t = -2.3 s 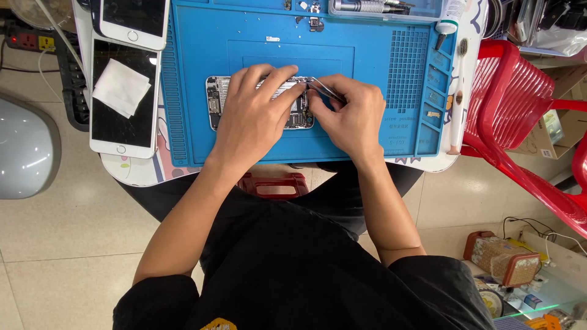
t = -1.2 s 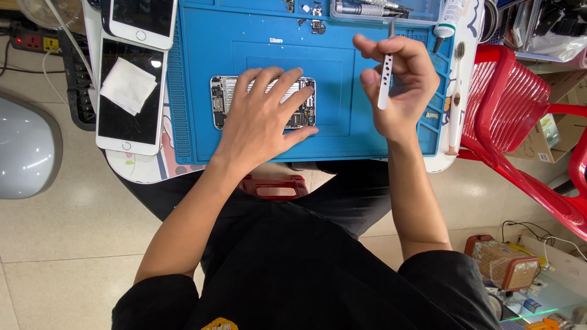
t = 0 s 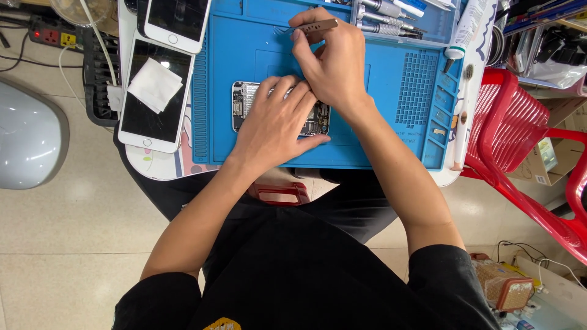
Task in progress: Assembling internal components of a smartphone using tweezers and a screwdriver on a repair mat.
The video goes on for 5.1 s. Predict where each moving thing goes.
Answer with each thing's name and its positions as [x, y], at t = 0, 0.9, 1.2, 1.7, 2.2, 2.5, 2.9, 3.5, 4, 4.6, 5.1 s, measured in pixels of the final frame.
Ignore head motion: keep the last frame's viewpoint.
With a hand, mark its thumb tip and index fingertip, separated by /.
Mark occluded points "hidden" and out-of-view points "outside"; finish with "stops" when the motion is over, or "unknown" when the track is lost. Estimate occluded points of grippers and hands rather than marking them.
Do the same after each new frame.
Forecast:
curved metal tweezers: [310, 27] [305, 27] [302, 29] [321, 36] [378, 97] [379, 97] [377, 100] [378, 100] [380, 98] [374, 101] [377, 105]
left hand: [333, 137]/[310, 97] [333, 137]/[309, 95] [333, 137]/[309, 95] [336, 139]/[317, 87] [331, 138]/[325, 96] stops
right hand: [298, 31]/[293, 27] [291, 30]/[287, 27] [290, 31]/[285, 27] [309, 36]/[300, 33] [360, 96]/[354, 93] [359, 96]/[353, 94] [357, 98]/[350, 97] [357, 98]/[350, 97] [360, 97]/[353, 96] [358, 100]/[350, 100] [358, 101]/[351, 97]

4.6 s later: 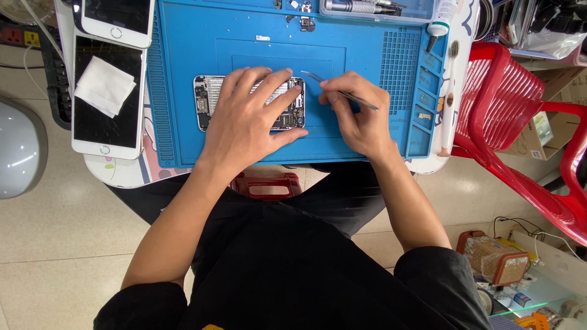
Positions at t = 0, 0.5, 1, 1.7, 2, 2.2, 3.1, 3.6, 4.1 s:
curved metal tweezers: [343, 92] [348, 95] [344, 101] [341, 103] [340, 104] [342, 103] [366, 61] stops
blue precision screwdriver: hidden hidden hidden hidden hidden hidden outside outside [372, 42]
right hand: [331, 89]/[323, 89] [331, 90]/[324, 86] [326, 95]/[320, 89] [324, 96]/[317, 92] [323, 96]/[317, 92] [325, 96]/[318, 91] [398, 5]/outside outside [367, 45]/[364, 41]

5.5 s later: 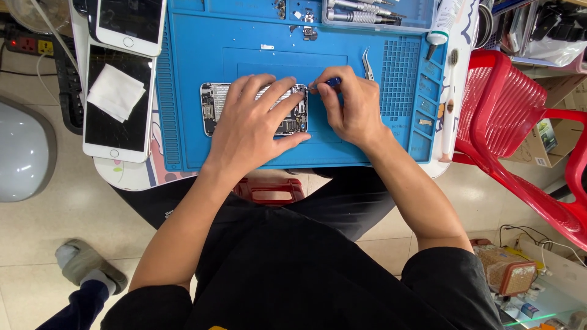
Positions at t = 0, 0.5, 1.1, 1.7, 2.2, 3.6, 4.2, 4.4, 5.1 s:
blue precision screwdriver: [327, 83] [326, 84] [321, 87] [321, 84] [313, 81] [321, 102] [322, 90] [315, 91] [316, 83]
right hand: [323, 83]/[320, 80] [322, 84]/[319, 83] [313, 83]/[315, 85] [309, 85]/[321, 76] [321, 78]/[315, 69] [332, 89]/[319, 78] [324, 80]/[323, 72] [326, 79]/[315, 68] [319, 82]/[309, 72]

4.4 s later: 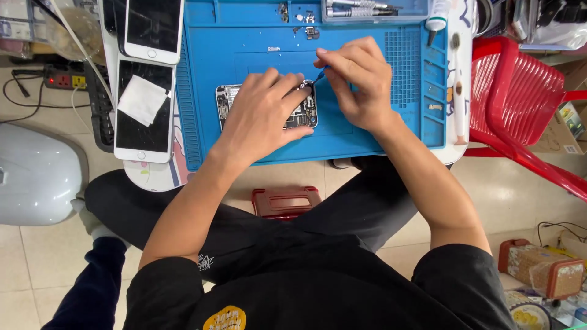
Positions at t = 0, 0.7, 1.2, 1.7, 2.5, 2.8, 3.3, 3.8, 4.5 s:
blue precision screwdriver: [320, 75] [321, 68] [314, 65] [318, 75] [321, 72] [315, 72] [314, 73] [338, 56] [330, 54]
right hand: [329, 64]/[318, 52] [323, 66]/[313, 58] [324, 61]/[310, 56] [315, 67]/[315, 60] [319, 75]/[310, 59] [312, 69]/[313, 61] [314, 70]/[312, 61] [337, 47]/[341, 27] [316, 60]/[319, 43]

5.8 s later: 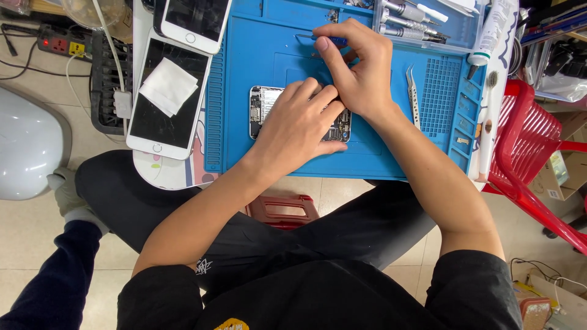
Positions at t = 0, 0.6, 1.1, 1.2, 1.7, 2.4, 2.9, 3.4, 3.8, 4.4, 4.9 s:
blue precision screwdriver: [326, 39] [395, 67] [377, 83] [379, 84] [382, 88] [381, 91] [380, 91] [381, 91] [411, 74] [378, 87] [371, 91]
left hand: [345, 145]/[336, 107] [339, 101]/[337, 88] [349, 103]/[348, 96] [352, 105]/[350, 98] [354, 110]/[349, 106] [353, 108]/[346, 105] [352, 107]/[347, 107] [353, 109]/[346, 97] [359, 144]/[350, 98] [351, 150]/[338, 104] [350, 149]/[337, 105]
right hand: [321, 38]/[314, 35] [403, 57]/[388, 65] [387, 70]/[374, 80] [385, 73]/[371, 83] [391, 80]/[375, 87] [389, 81]/[376, 88] [389, 82]/[375, 89] [388, 82]/[376, 89] [420, 70]/[405, 73] [370, 84]/[364, 89] [360, 88]/[361, 92]

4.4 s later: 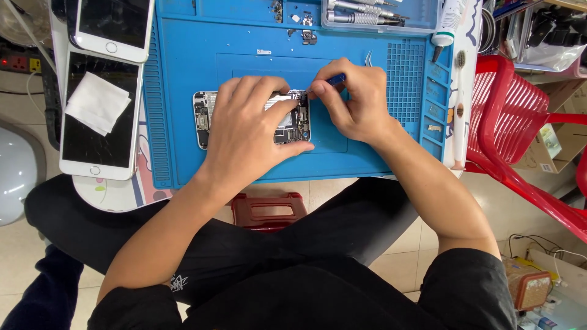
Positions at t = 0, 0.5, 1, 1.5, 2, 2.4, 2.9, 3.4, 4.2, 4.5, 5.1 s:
blue precision screwdriver: [328, 83] [322, 88] [318, 91] [316, 92] [308, 87] [302, 87] [306, 85] [304, 90] [343, 62] [351, 57] [278, 41]
right hand: [318, 81]/[316, 86] [310, 87]/[313, 90] [306, 90]/[310, 93] [297, 92]/[299, 90] [299, 86]/[295, 67] [302, 78]/[298, 71] [313, 75]/[295, 64] [303, 85]/[300, 80] [334, 61]/[357, 25] [349, 55]/[353, 49] [282, 46]/[277, 36]

